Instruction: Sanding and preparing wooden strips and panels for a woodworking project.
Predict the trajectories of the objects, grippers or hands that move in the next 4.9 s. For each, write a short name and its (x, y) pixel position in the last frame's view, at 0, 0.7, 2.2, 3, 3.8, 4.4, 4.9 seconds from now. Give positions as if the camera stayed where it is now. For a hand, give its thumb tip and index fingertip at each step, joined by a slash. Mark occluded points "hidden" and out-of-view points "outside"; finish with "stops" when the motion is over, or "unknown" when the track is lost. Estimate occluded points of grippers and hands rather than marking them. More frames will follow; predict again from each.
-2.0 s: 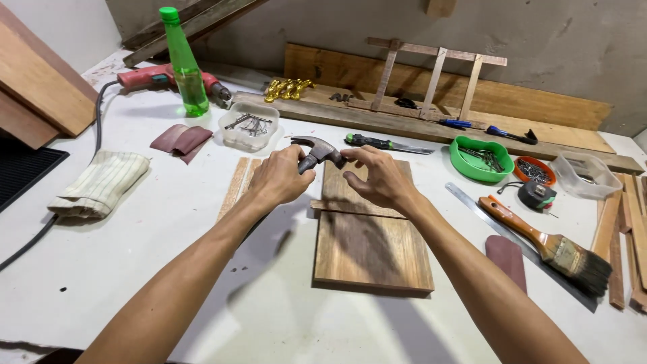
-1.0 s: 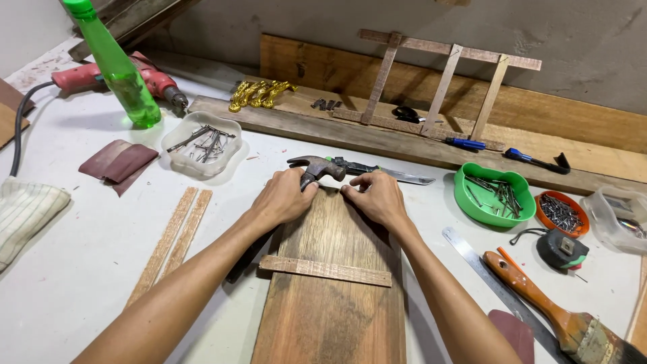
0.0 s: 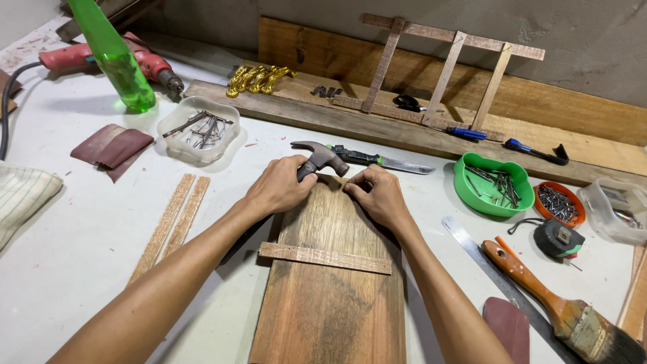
claw hammer with dark handle: (283, 198) (273, 192) (274, 195) (265, 205) (211, 245) stops
short thin wooden strip: (326, 258) (326, 258) (326, 258) (326, 258) (320, 272) (328, 267) (334, 264)
left hand: (311, 177)/(307, 176) (319, 178)/(332, 155) (317, 184)/(311, 168) (291, 201)/(294, 173) (294, 253)/(291, 232) (334, 267)/(333, 245) (340, 261)/(335, 221)
right hand: (346, 187)/(349, 185) (346, 191)/(350, 187) (334, 202)/(348, 174) (347, 207)/(355, 188) (324, 256)/(326, 244) (342, 266)/(347, 221) (345, 259)/(347, 213)

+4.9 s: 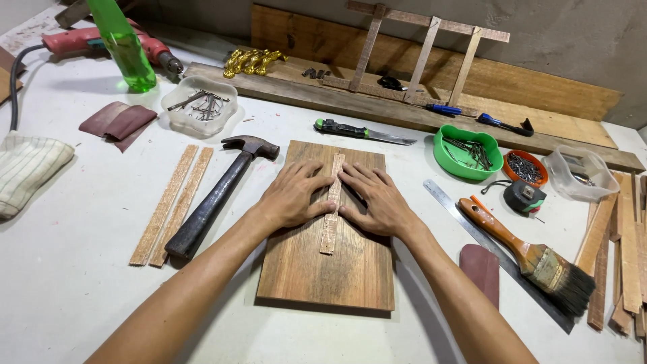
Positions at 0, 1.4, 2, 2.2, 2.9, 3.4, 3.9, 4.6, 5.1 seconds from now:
short thin wooden strip: (333, 203) (379, 230) (379, 230) (379, 230) (348, 195) (340, 206) stops
folded maroon sandpaper: (481, 273) (458, 277) (427, 205) (388, 195) (329, 212) (327, 225) (330, 176) (323, 220) (325, 187)
left hand: (336, 209)/(331, 178) (457, 269)/(459, 248) (466, 220)/(455, 229) (416, 196)/(408, 211) (319, 219)/(334, 200) (319, 233)/(318, 218) (329, 174)/(338, 165) (319, 221)/(334, 206) (331, 189)/(339, 180)
right hand: (340, 209)/(340, 171) (469, 327)/(481, 250) (432, 253)/(461, 184) (396, 245)/(420, 172) (334, 252)/(350, 194) (334, 257)/(348, 179) (335, 253)/(358, 171) (333, 253)/(349, 178) (333, 251)/(356, 174)

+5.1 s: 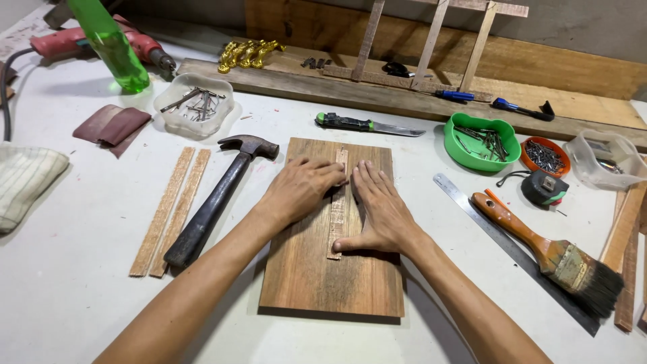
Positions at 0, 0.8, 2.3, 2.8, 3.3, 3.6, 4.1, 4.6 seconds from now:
short thin wooden strip: (339, 203) (338, 194) (338, 202) (337, 194) (332, 225) (333, 215) (336, 194) (336, 213)
folded maroon sandpaper: (329, 182) hidden (313, 197) (315, 155) (312, 187) (313, 178) (318, 154) (316, 182)
left hand: (333, 186)/(342, 176) (332, 167)/(341, 159) (326, 215)/(338, 201) (332, 167)/(340, 159) (332, 209)/(336, 194) (331, 196)/(338, 184) (333, 164)/(342, 153) (332, 192)/(333, 192)
right hand: (336, 251)/(359, 169) (334, 249)/(358, 166) (344, 217)/(345, 204) (339, 201)/(342, 155) (336, 230)/(342, 179) (336, 231)/(347, 175) (342, 226)/(347, 153) (342, 231)/(352, 156)

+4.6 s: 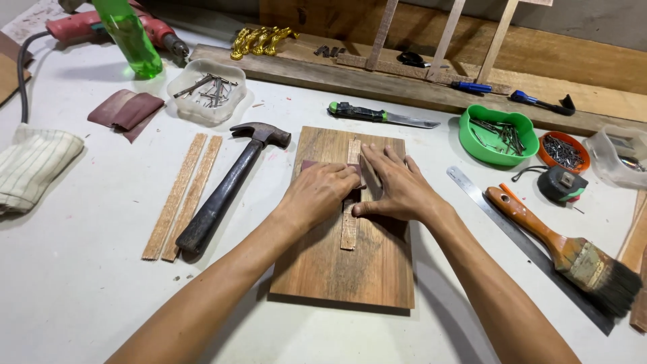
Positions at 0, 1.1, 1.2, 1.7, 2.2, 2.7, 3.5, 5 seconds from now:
short thin wooden strip: (351, 202) (350, 188) (350, 187) (349, 193) (348, 192) (348, 193) (347, 186) (345, 185)
folded maroon sandpaper: (330, 172) (323, 186) (321, 181) (322, 150) (316, 162) (315, 167) (322, 154) (342, 172)
left hand: (346, 182)/(347, 182) (349, 209)/(350, 193) (346, 202)/(350, 187) (348, 169)/(356, 159) (342, 183)/(352, 172) (348, 188)/(352, 179) (343, 161)/(354, 155) (355, 161)/(342, 152)
right hand: (355, 221)/(367, 147) (355, 217)/(368, 151) (355, 218)/(369, 150) (354, 215)/(372, 148) (353, 215)/(371, 147) (353, 215)/(366, 149) (353, 208)/(370, 140) (350, 207)/(365, 138)

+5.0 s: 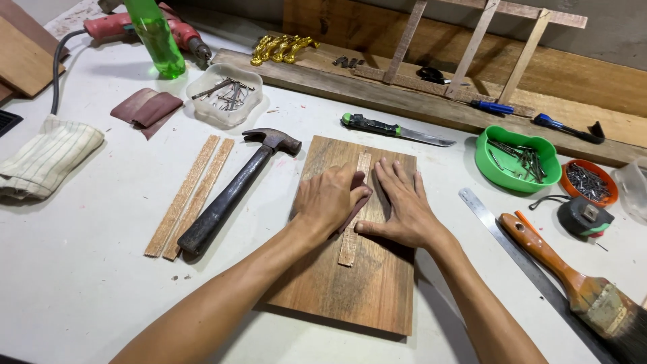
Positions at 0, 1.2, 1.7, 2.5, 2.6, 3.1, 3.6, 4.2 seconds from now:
folded maroon sandpaper: (353, 199) (357, 169) (349, 213) (358, 168) (356, 177) (340, 237) (360, 175) (338, 240)
left hand: (367, 190)/(355, 179) (368, 158)/(351, 154) (362, 198)/(344, 193) (368, 155)/(352, 150) (366, 165)/(351, 158) (356, 226)/(341, 214) (372, 160)/(359, 151) (355, 227)/(341, 217)

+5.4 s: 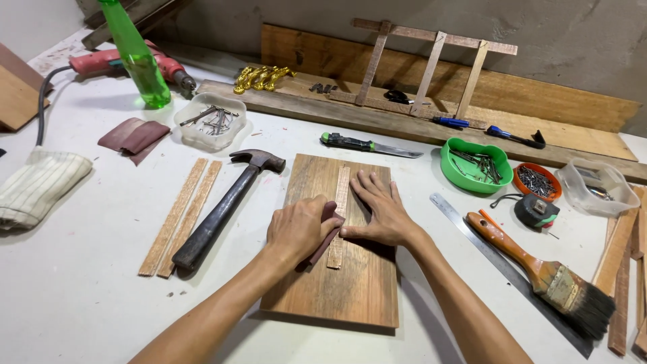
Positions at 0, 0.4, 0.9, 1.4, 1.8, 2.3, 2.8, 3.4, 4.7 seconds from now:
folded maroon sandpaper: (323, 236) (330, 199) (333, 188) (330, 207) (341, 170) (329, 225) (325, 240) (333, 223) (346, 226)
left hand: (340, 221)/(325, 212) (343, 189)/(327, 181) (348, 181)/(332, 176) (347, 201)/(332, 195) (353, 160)/(338, 156) (346, 216)/(331, 207) (342, 241)/(331, 221) (348, 223)/(333, 213) (359, 224)/(341, 214)
right hand: (343, 240)/(356, 179) (342, 235)/(353, 174) (344, 234)/(356, 173) (342, 232)/(356, 171) (340, 228)/(359, 167) (341, 232)/(350, 184) (345, 258)/(342, 225) (336, 266)/(343, 200) (345, 270)/(350, 205)

